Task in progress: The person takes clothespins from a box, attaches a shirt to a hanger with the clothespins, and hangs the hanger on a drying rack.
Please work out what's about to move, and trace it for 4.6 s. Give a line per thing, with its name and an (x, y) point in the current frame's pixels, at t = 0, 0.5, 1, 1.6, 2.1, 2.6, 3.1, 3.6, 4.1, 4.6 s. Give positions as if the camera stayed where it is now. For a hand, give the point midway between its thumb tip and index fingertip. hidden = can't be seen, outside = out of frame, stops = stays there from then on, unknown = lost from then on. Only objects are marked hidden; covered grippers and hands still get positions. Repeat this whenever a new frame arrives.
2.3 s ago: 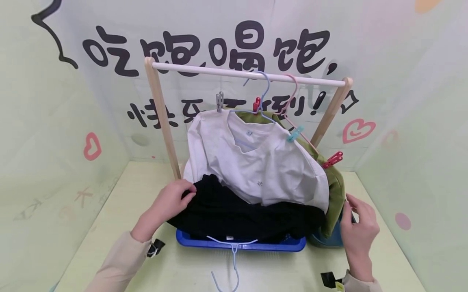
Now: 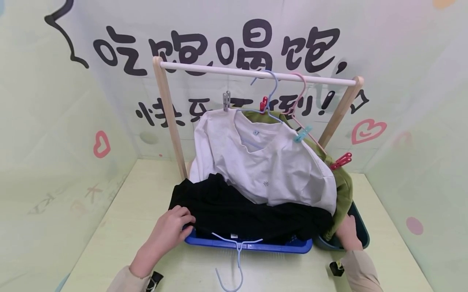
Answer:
light blue hanger: (239, 245) (239, 245) (239, 245) (242, 230) (243, 211) (245, 200) stops
gray clothespin: hidden hidden hidden (349, 218) (350, 223) (318, 224) (272, 227) (228, 225) (206, 213) (201, 210)
left hand: (187, 223) (186, 223) (186, 223) (186, 216) (186, 210) (187, 207) (187, 207) (187, 209) stops

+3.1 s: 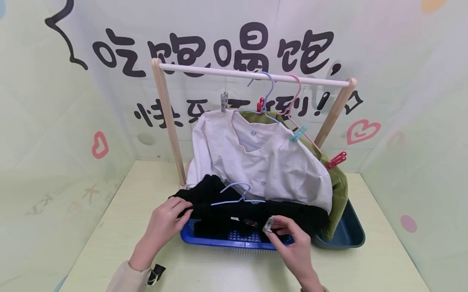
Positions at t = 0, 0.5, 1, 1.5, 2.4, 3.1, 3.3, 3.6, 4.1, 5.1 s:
gray clothespin: (269, 225) (227, 223) (205, 211) (199, 209) stops
right hand: (263, 225) (222, 224) (201, 211) (192, 207) (221, 215) (260, 218) (265, 220) (281, 222) (318, 223) (328, 217)

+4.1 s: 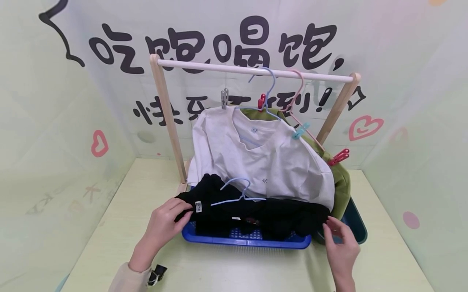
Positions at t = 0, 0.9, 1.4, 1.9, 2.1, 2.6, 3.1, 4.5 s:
teal clothespin: hidden hidden hidden hidden hidden hidden (342, 225) (284, 201)
right hand: (320, 221) (330, 214) unknown

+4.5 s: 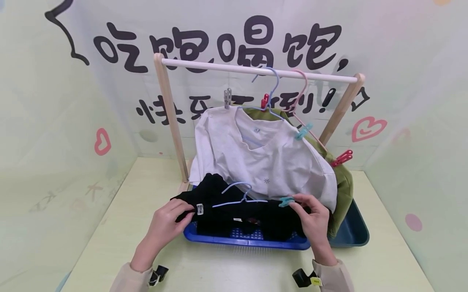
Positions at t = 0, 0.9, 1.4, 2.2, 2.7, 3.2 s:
black T-shirt: (246, 215) (246, 214) (245, 213) (244, 198) (247, 178) (247, 169)
light blue hanger: (245, 198) (245, 199) (241, 194) (245, 148) (252, 111) (251, 95)
gray clothespin: (200, 209) (200, 210) (193, 203) (196, 148) (204, 109) (205, 92)
teal clothespin: (286, 201) (281, 200) (282, 198) (292, 166) (300, 134) (296, 114)
left hand: (187, 210) (186, 211) (181, 205) (184, 155) (191, 117) (192, 102)
right hand: (285, 200) (278, 201) (280, 202) (292, 176) (299, 144) (298, 125)

